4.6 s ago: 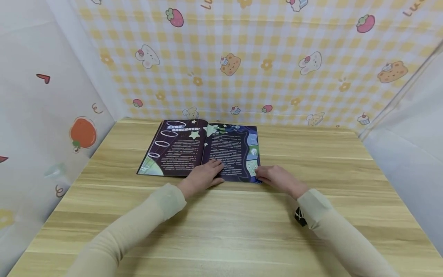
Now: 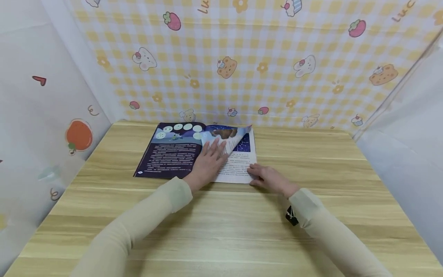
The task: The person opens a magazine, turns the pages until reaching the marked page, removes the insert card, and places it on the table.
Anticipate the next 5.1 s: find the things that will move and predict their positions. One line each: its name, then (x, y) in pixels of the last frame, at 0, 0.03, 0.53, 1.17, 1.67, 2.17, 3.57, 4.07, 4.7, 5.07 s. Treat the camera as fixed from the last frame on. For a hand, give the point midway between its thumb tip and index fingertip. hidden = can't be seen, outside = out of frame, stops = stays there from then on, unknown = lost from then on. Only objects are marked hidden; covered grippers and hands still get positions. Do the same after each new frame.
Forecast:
left hand: (220, 160) (218, 159) (203, 161) (197, 161) (236, 172) (216, 147) (171, 165) (232, 173) (214, 148) (206, 143)

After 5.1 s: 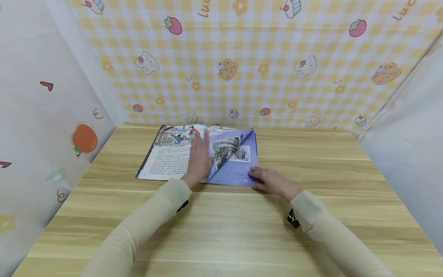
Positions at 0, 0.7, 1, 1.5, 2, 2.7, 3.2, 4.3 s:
left hand: (208, 144) (211, 161) (202, 161) (185, 162) (227, 174) (220, 152) (180, 141) (166, 165)

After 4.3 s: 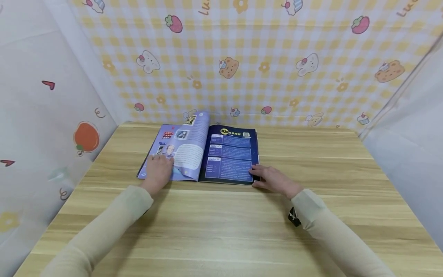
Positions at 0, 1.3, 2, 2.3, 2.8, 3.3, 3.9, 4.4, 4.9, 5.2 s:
left hand: (167, 164) (214, 168) (206, 146) (176, 152) (145, 148) (169, 161) (239, 173) (220, 155) (187, 156) (178, 163)

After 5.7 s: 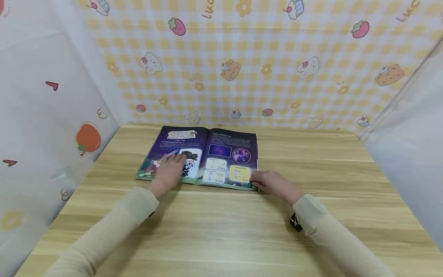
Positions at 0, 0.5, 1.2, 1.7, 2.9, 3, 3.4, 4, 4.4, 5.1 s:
left hand: (181, 164) (229, 179) (196, 150) (170, 163) (228, 164) (219, 159) (185, 155) (168, 169) (178, 171) (181, 173)
right hand: (249, 185) (252, 183) (247, 183) (248, 185) (254, 170) (252, 175) (248, 186) (249, 183) (248, 182) (224, 158)

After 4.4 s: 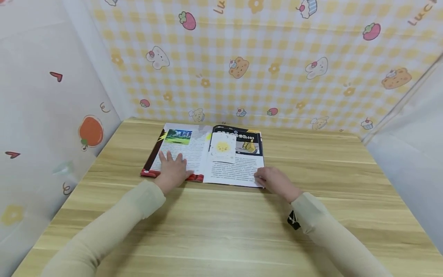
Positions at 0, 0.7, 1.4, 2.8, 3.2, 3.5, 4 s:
white card with yellow sun: (223, 148) (223, 148) (223, 148) (223, 147) (222, 147) (242, 133) (281, 145)
right hand: (254, 180) (230, 156) (230, 158) (230, 155) (232, 152) (246, 145) (289, 151)

